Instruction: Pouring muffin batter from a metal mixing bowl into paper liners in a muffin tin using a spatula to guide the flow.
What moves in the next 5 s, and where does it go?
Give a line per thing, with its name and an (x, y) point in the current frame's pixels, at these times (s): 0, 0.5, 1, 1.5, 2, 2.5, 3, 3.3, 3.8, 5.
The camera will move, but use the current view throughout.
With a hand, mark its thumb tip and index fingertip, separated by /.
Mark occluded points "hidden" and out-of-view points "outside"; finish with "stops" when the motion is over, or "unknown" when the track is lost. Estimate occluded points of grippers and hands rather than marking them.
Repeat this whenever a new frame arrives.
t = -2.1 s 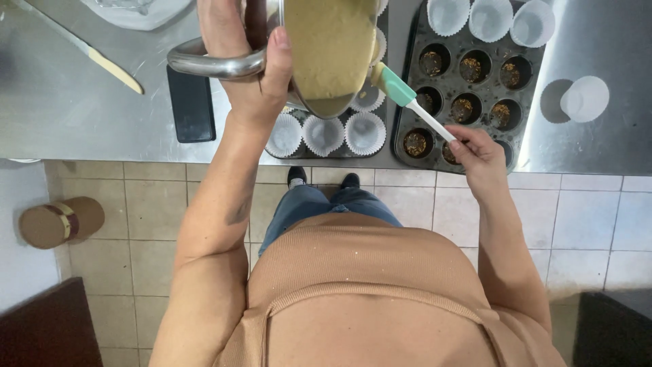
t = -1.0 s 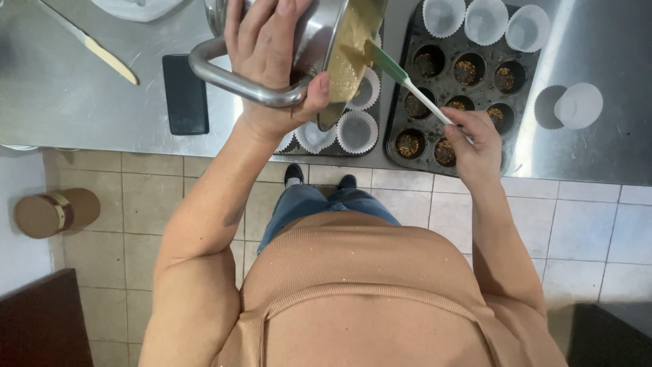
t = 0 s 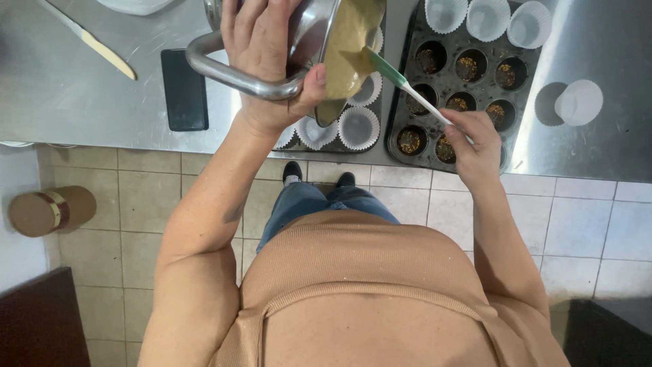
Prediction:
green spatula with white handle: (414, 94) (413, 90) (414, 92) (415, 93) (415, 94) (417, 95) (417, 94) (418, 91) (416, 100) (406, 106)
left hand: (330, 66)/outside (331, 68)/(286, 1) (324, 65)/outside (322, 59)/outside (325, 58)/outside (326, 59)/outside (325, 57)/outside (328, 58)/outside (329, 56)/outside (247, 40)/outside
right hand: (446, 129)/(443, 112) (444, 126)/(442, 108) (444, 127)/(443, 112) (446, 129)/(445, 114) (447, 132)/(446, 115) (449, 132)/(448, 116) (448, 131)/(448, 115) (450, 131)/(449, 115) (448, 135)/(446, 118) (445, 141)/(440, 127)

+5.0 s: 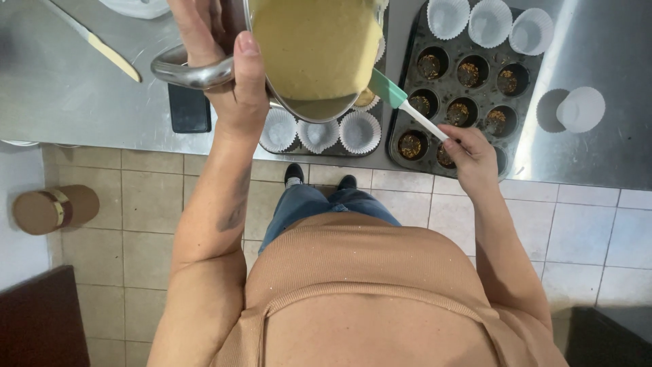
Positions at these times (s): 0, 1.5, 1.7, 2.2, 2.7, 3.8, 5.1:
stainless steel mixing bowl with handle: (295, 44) (301, 43) (306, 53) (308, 64) (308, 62) (314, 55) (316, 61)
green spatula with white handle: (407, 108) (420, 112) (427, 114) (432, 111) (427, 99) (416, 100) (404, 102)
left hand: (250, 42)/outside (261, 43)/outside (268, 63)/outside (294, 103)/(233, 40) (312, 108)/(262, 52) (324, 109)/(284, 50) (331, 111)/(301, 58)
right hand: (446, 143)/(441, 129) (456, 148)/(446, 141) (467, 153)/(464, 137) (468, 150)/(471, 132) (462, 134)/(462, 115) (460, 137)/(453, 117) (462, 126)/(447, 114)

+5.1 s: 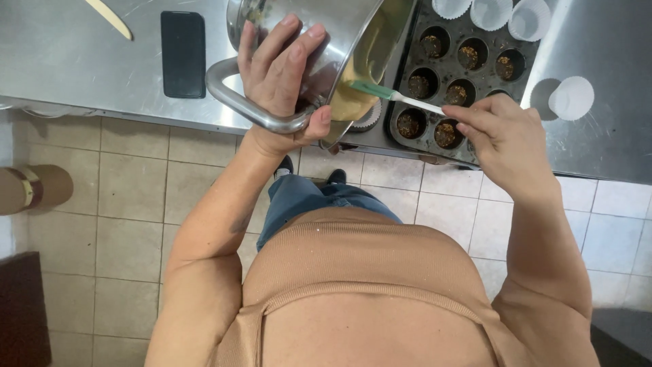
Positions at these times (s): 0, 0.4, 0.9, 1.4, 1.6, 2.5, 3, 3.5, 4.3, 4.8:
stainless steel mixing bowl with handle: (324, 55) (325, 56) (323, 55) (319, 54) (319, 55) (327, 53) (324, 54) (298, 60) (322, 42) (326, 43)
green spatula with white handle: (405, 100) (414, 93) (412, 94) (413, 108) (418, 112) (409, 125) (413, 131) (409, 122) (416, 115) (424, 99)
left hand: (335, 107)/(309, 51) (336, 108)/(311, 49) (330, 103)/(297, 39) (318, 95)/(278, 34) (312, 90)/(269, 27) (281, 62)/outside (274, 57)/outside (252, 70)/(171, 10) (317, 57)/outside (329, 64)/outside
right hand: (462, 126)/(448, 113) (476, 126)/(461, 110) (467, 126)/(453, 112) (470, 139)/(458, 125) (475, 142)/(464, 128) (455, 149)/(445, 134) (453, 152)/(443, 144) (453, 149)/(445, 139) (454, 153)/(452, 136) (458, 132)/(457, 114)

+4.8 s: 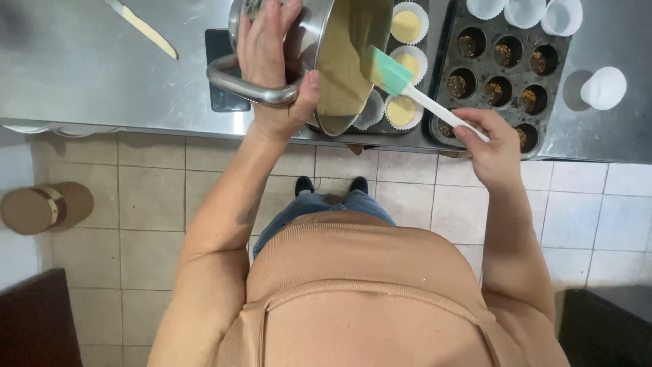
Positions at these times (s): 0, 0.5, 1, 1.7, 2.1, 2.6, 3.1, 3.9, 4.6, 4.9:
stainless steel mixing bowl with handle: (314, 51) (308, 52) (308, 55) (308, 55) (303, 55) (298, 54) (298, 54) (293, 54) (304, 56) (302, 54)
green spatula with white handle: (422, 99) (383, 66) (395, 95) (399, 95) (405, 98) (401, 112) (410, 95) (402, 105) (412, 117) (416, 115)
left hand: (319, 71)/(275, 7) (325, 93)/(299, 35) (329, 96)/(308, 45) (331, 97)/(313, 44) (319, 88)/(287, 33) (313, 80)/(271, 20) (314, 77)/(270, 19) (303, 70)/(256, 10) (284, 63)/outside (276, 58)/(219, 1)
right hand: (457, 130)/(455, 113) (430, 90)/(416, 77) (454, 109)/(441, 101) (454, 115)/(441, 104) (455, 123)/(446, 108) (455, 136)/(445, 124) (462, 124)/(455, 109) (457, 131)/(448, 117) (454, 136)/(446, 121) (461, 140)/(452, 127)

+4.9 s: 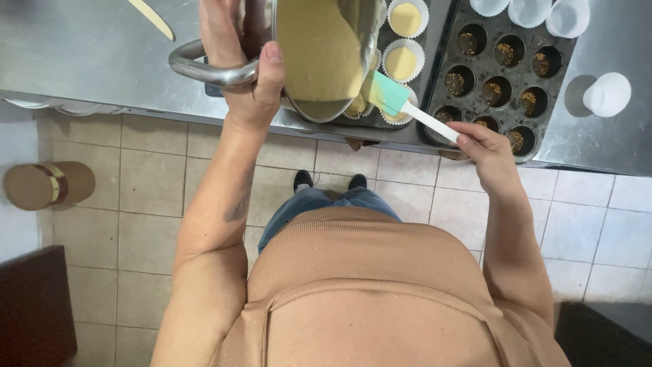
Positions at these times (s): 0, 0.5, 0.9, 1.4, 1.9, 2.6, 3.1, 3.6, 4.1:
stainless steel mixing bowl with handle: (304, 43) (299, 45) (289, 49) (274, 47) (277, 42) (280, 47) (281, 47) (282, 51) (274, 56)
green spatula with white handle: (416, 112) (421, 109) (412, 83) (371, 63) (371, 75) (379, 93) (377, 85) (371, 100) (390, 98)
left hand: (277, 46)/outside (275, 49)/outside (271, 52)/outside (310, 87)/(283, 35) (315, 94)/(305, 45) (313, 92)/(295, 42) (314, 92)/(299, 42) (315, 88)/(299, 41) (308, 87)/(277, 34)
right hand: (460, 139)/(451, 125) (464, 135)/(452, 126) (462, 120)/(455, 102) (413, 92)/(406, 77) (412, 96)/(402, 85) (428, 115)/(418, 102) (427, 114)/(419, 101) (423, 120)/(409, 110) (449, 125)/(436, 113)

